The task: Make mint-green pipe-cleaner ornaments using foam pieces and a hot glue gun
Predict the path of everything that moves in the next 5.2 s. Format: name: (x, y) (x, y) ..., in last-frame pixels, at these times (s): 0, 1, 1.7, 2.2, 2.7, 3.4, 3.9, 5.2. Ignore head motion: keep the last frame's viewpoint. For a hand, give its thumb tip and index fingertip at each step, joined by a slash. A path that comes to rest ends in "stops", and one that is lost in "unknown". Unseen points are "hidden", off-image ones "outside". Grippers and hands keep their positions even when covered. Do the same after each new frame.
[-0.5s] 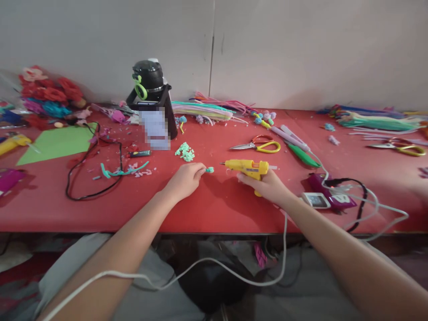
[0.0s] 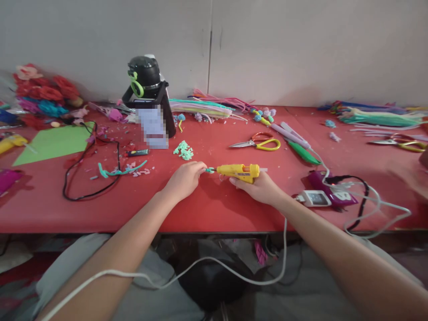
yellow hot glue gun: (242, 171) (242, 171) (242, 171) (248, 167) (253, 164) (259, 159) stops
mint-green pipe-cleaner stem with foam bud: (209, 170) (209, 170) (210, 170) (205, 166) (173, 152) (173, 177) (177, 179) (177, 178)
left hand: (202, 169)/(205, 176) (203, 169)/(206, 176) (203, 169)/(206, 175) (198, 164)/(200, 170) (166, 155)/(164, 161) (166, 177)/(166, 182) (170, 179)/(168, 185) (171, 180)/(171, 184)

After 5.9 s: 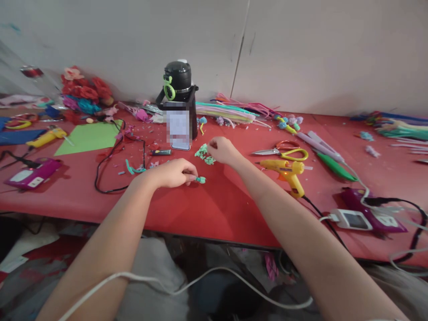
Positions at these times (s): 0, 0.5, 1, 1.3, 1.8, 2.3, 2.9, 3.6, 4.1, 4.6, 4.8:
mint-green pipe-cleaner stem with foam bud: (200, 180) (198, 158) (208, 152) (245, 172) (236, 173) (239, 176) (241, 181) (247, 185) stops
small mint-green foam piece: (208, 145) (210, 148) (221, 163) hidden hidden hidden hidden (254, 186) stops
left hand: (194, 181)/(194, 184) (193, 160)/(190, 168) (219, 160)/(212, 163) (253, 179)/(238, 189) (248, 179)/(236, 194) (252, 182)/(240, 196) (255, 188)/(242, 202) (247, 188)/(240, 202) (249, 191)/(246, 200) (251, 190)/(247, 199) (250, 190)/(249, 196)
right hand: (208, 150)/(208, 153) (210, 150)/(211, 150) (222, 165)/(227, 155) (250, 188)/(259, 178) (252, 190)/(248, 187) (251, 191)/(248, 194) (254, 192)/(254, 199) (259, 186)/(255, 190) (255, 186)/(254, 190) (257, 187)/(254, 186) (254, 189)/(250, 187)

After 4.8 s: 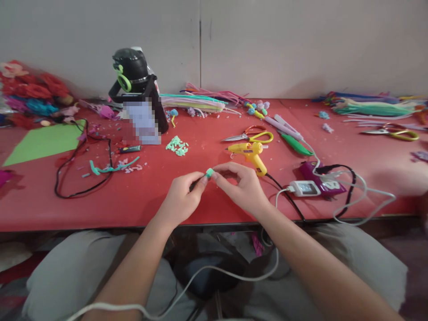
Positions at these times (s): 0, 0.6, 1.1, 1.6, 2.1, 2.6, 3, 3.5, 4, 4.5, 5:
left hand: (210, 177)/(212, 183) (210, 177)/(211, 186) (209, 175)/(206, 189) (207, 173)/(208, 185) (208, 175)/(210, 184) (206, 175)/(205, 187) (207, 177)/(205, 189) (206, 178)/(204, 191) (199, 179)/(205, 184) stops

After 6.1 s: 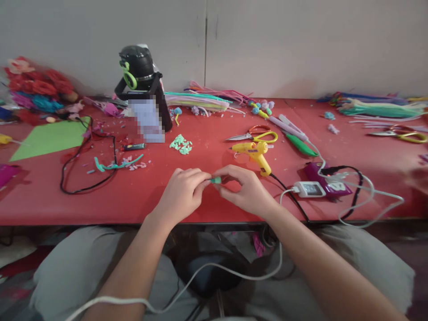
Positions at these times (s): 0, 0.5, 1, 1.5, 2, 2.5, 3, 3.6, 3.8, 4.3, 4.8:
mint-green pipe-cleaner stem with foam bud: (215, 180) (215, 181) (215, 180) (216, 180) (216, 178) (216, 177) (213, 178) (214, 177) (215, 177) (214, 182) (217, 197)
left hand: (207, 181)/(212, 182) (207, 180)/(212, 184) (208, 181)/(212, 183) (209, 181)/(213, 183) (208, 179)/(210, 181) (206, 179)/(208, 180) (207, 178)/(209, 180) (207, 178)/(210, 180) (208, 179)/(210, 181) (212, 183)/(214, 185) (214, 193)/(217, 200)
right hand: (221, 187)/(213, 180) (219, 187)/(214, 183) (216, 184)/(214, 181) (216, 183)/(215, 183) (215, 182)/(215, 175) (213, 185)/(214, 173) (216, 177)/(215, 174) (218, 173)/(218, 175) (218, 172)/(218, 175) (215, 181)/(217, 183) (219, 198)/(219, 198)

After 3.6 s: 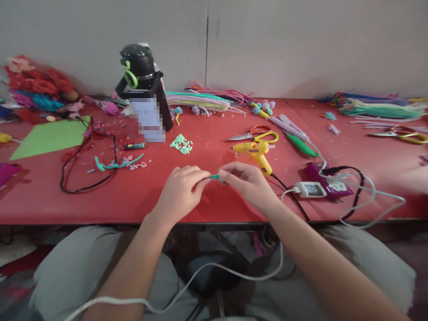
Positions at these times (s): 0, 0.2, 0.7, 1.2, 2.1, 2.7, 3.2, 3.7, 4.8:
mint-green pipe-cleaner stem with foam bud: (215, 177) (216, 177) (215, 182) (218, 196) (217, 178) stops
left hand: (208, 178)/(211, 180) (209, 178)/(211, 180) (213, 183)/(215, 185) (215, 193)/(218, 200) (210, 181)/(213, 182) (210, 180)/(213, 186) (211, 181)/(213, 185) (209, 177)/(204, 189) (211, 178)/(210, 186)
right hand: (219, 172)/(218, 175) (219, 172)/(219, 175) (216, 181)/(218, 183) (220, 197)/(220, 198) (219, 182)/(217, 175) (218, 184)/(215, 178) (216, 183)/(215, 178) stops

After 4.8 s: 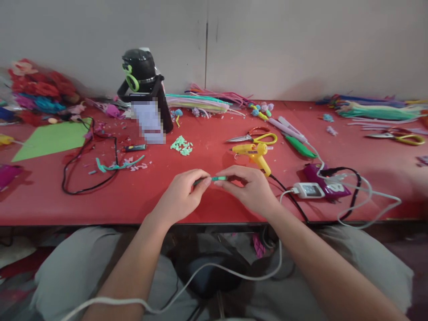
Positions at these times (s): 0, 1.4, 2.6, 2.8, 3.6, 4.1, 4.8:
yellow hot glue gun: (255, 152) (255, 152) (255, 152) (255, 152) (255, 152) (236, 154) (230, 165)
mint-green pipe-cleaner stem with foam bud: (218, 178) (219, 175) (219, 179) (219, 178) (203, 167) (192, 163) (193, 163)
left hand: (211, 179)/(210, 187) (178, 157)/(151, 120) (202, 179)/(205, 158) (213, 183)/(214, 178) (197, 173)/(195, 185) (189, 171)/(191, 179) (191, 170)/(193, 176)
right hand: (215, 183)/(214, 179) (218, 178)/(221, 176) (219, 181)/(217, 180) (220, 181)/(218, 180) (250, 170)/(271, 180) (224, 162)/(227, 167) (219, 173)/(216, 173)

